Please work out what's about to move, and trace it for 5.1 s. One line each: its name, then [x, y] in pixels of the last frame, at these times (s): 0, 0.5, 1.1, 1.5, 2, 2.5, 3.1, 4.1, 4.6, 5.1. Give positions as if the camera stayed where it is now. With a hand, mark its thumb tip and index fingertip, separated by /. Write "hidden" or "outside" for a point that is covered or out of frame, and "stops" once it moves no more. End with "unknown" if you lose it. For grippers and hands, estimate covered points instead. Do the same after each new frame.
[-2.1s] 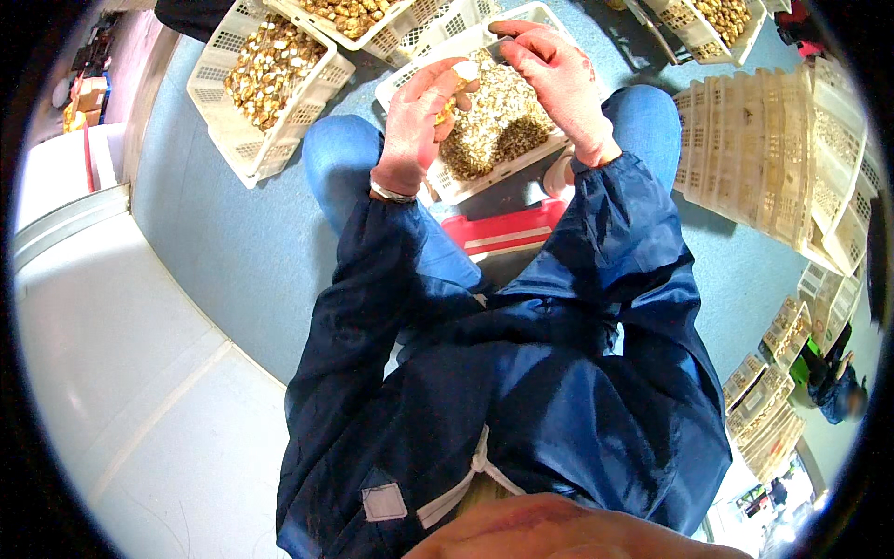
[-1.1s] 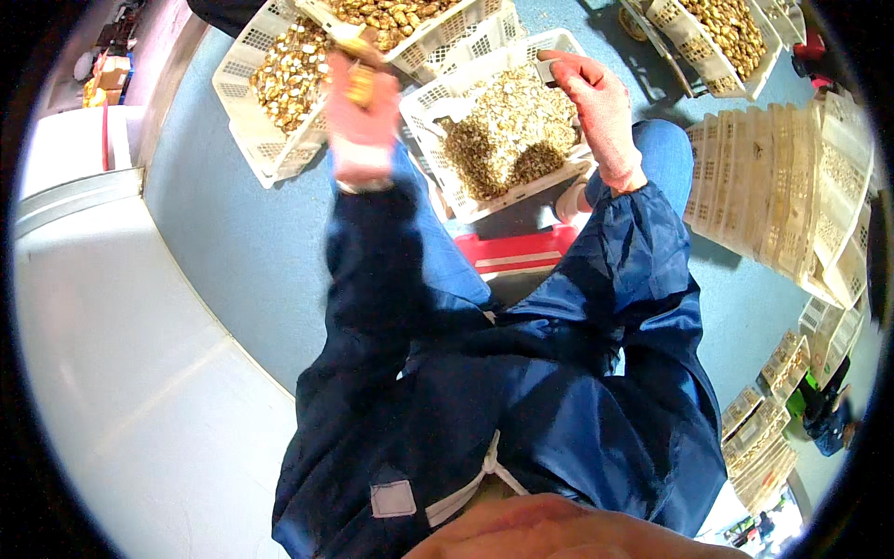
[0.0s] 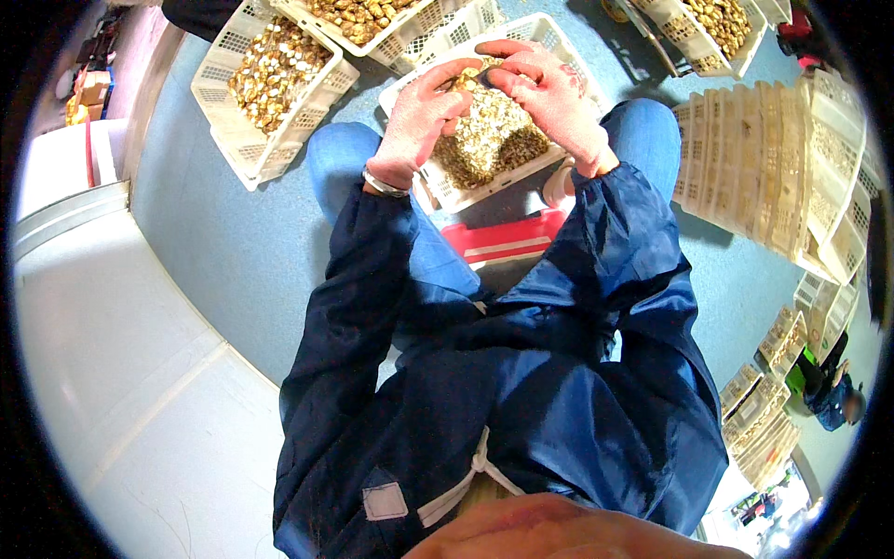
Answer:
left hand: [467, 95]/[478, 69] [468, 101]/[478, 74] [472, 97]/[473, 67] [467, 92]/[471, 66] [468, 98]/[458, 66] [471, 100]/[456, 64] [472, 103]/[456, 63] [467, 95]/[462, 52] [474, 93]/[466, 66] [478, 104]/[481, 84]
right hand: [494, 75]/[492, 75] [500, 76]/[495, 76] [496, 70]/[486, 58] [496, 74]/[489, 69] [500, 72]/[495, 71] [495, 80]/[490, 82] [499, 73]/[496, 76] [487, 77]/[471, 65] [494, 78]/[481, 72] [503, 84]/[490, 77]

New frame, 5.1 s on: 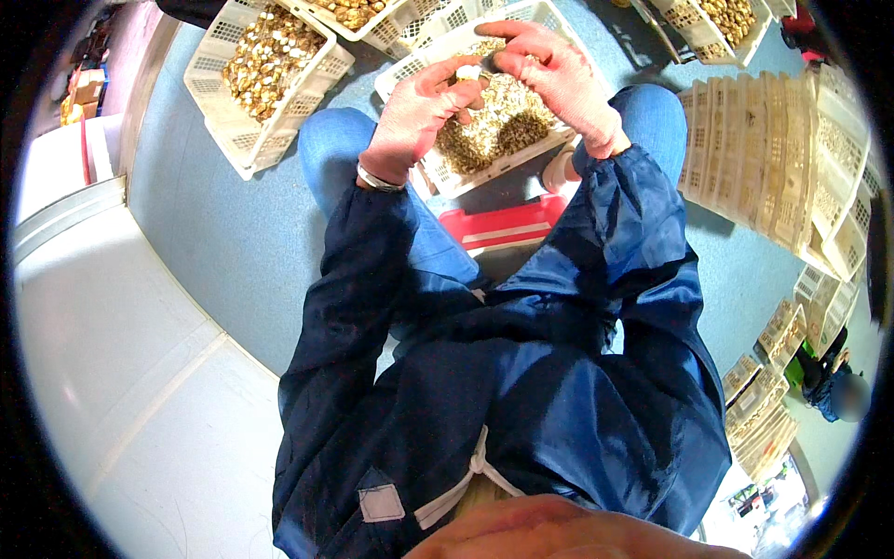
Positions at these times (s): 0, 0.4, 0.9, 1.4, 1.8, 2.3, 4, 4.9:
small metal peeling blade: [489, 61] [481, 76] [478, 73] [495, 60] [488, 69] [486, 63] [517, 68] [547, 52]
left hand: [476, 87]/[479, 67] [478, 94]/[482, 63] [476, 97]/[478, 62] [471, 85]/[480, 63] [468, 78]/[482, 62] [464, 75]/[478, 62] [289, 48]/[274, 44] outside
right hand: [502, 67]/[489, 60] [505, 68]/[491, 60] [499, 73]/[485, 63] [508, 59]/[499, 58] [502, 66]/[491, 63] [502, 62]/[492, 60] [517, 67]/[524, 80] [558, 53]/[556, 62]

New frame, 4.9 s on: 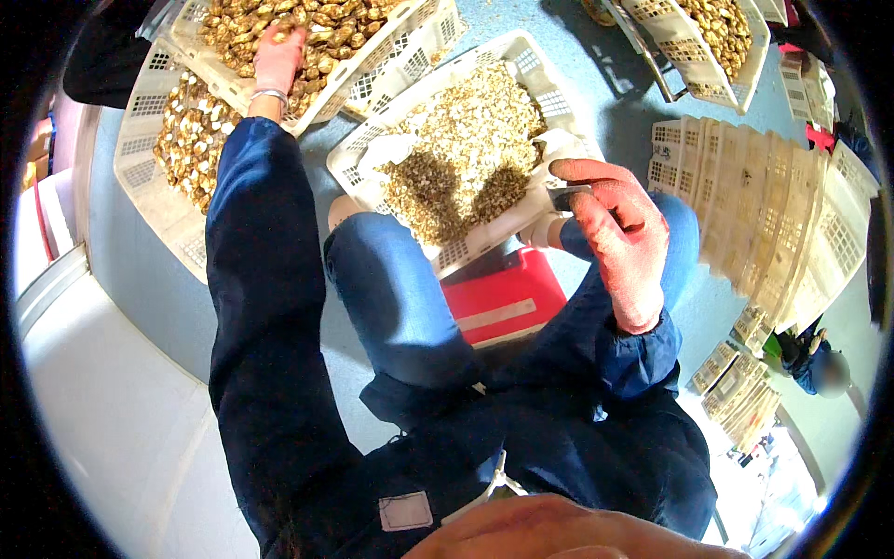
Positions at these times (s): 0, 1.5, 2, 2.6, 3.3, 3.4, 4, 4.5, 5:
small metal peeling blade: [564, 197] [476, 272] [469, 261] [472, 258] [504, 219] [480, 243] [511, 251] [512, 260] [498, 219]
handful of small golden-brown mushrooms: [284, 31] [435, 241] [432, 238] [444, 255] [428, 244] [429, 243] [440, 263] [445, 289] [439, 241]
left hand: [303, 33]/[288, 18] [421, 208]/[447, 179] [453, 236]/[445, 187] [440, 236]/[452, 198] [472, 249]/[459, 222] [470, 248]/[455, 225] [457, 272]/[453, 234] [435, 260]/[479, 263] [472, 235]/[463, 192]
right hand: [579, 205]/[574, 212] [493, 282]/[489, 273] [490, 264]/[469, 238] [490, 262]/[480, 259] [518, 228]/[510, 211] [503, 242]/[495, 228] [528, 266]/[503, 231] [532, 267]/[501, 236] [513, 221]/[497, 198]

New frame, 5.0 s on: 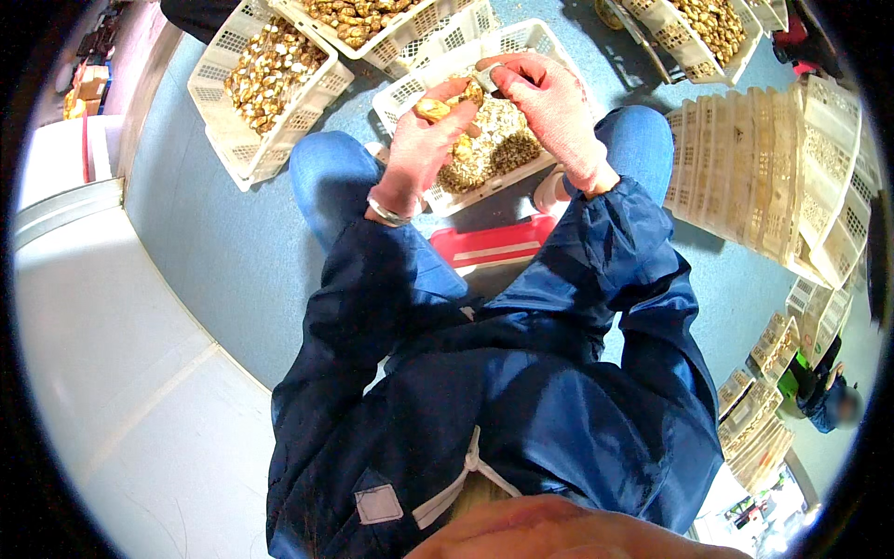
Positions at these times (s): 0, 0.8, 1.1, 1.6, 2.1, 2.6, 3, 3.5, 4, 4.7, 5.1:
handful of small golden-brown mushrooms: [446, 115] [439, 112] [433, 112] [437, 133] [447, 125] [438, 126] [438, 126] [438, 124] [438, 127] [437, 137] [295, 65]
left hand: [470, 102]/[468, 85] [466, 110]/[457, 96] [461, 108]/[457, 96] [449, 142]/[458, 111] [464, 112]/[467, 87] [449, 105]/[463, 98] [460, 107]/[458, 91] [458, 104]/[455, 88] [455, 103]/[457, 91] [429, 117]/[446, 97] [270, 51]/[284, 43]
right hand: [495, 74]/[487, 68] [489, 89]/[480, 85] [490, 89]/[483, 83] [491, 85]/[481, 79] [494, 75]/[486, 74] [495, 81]/[493, 78] [499, 79]/[495, 78] [493, 86]/[486, 79] [499, 80]/[491, 71] [502, 71]/[490, 59] [507, 70]/[495, 63]

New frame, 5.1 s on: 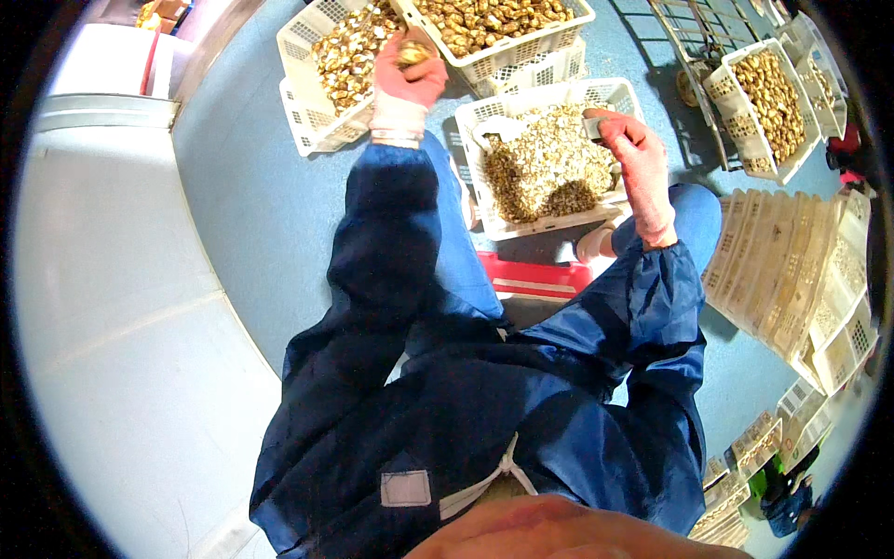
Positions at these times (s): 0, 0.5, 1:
small metal peeling blade: [592, 127] [569, 136] [587, 126]
handful of small golden-brown mushrooms: [411, 55] [538, 144] [533, 149]
left hand: [391, 33]/[407, 31] [568, 109]/[569, 107] [553, 138]/[566, 129]
right hand: [604, 126]/[593, 115] [583, 137]/[569, 134] [598, 129]/[588, 120]

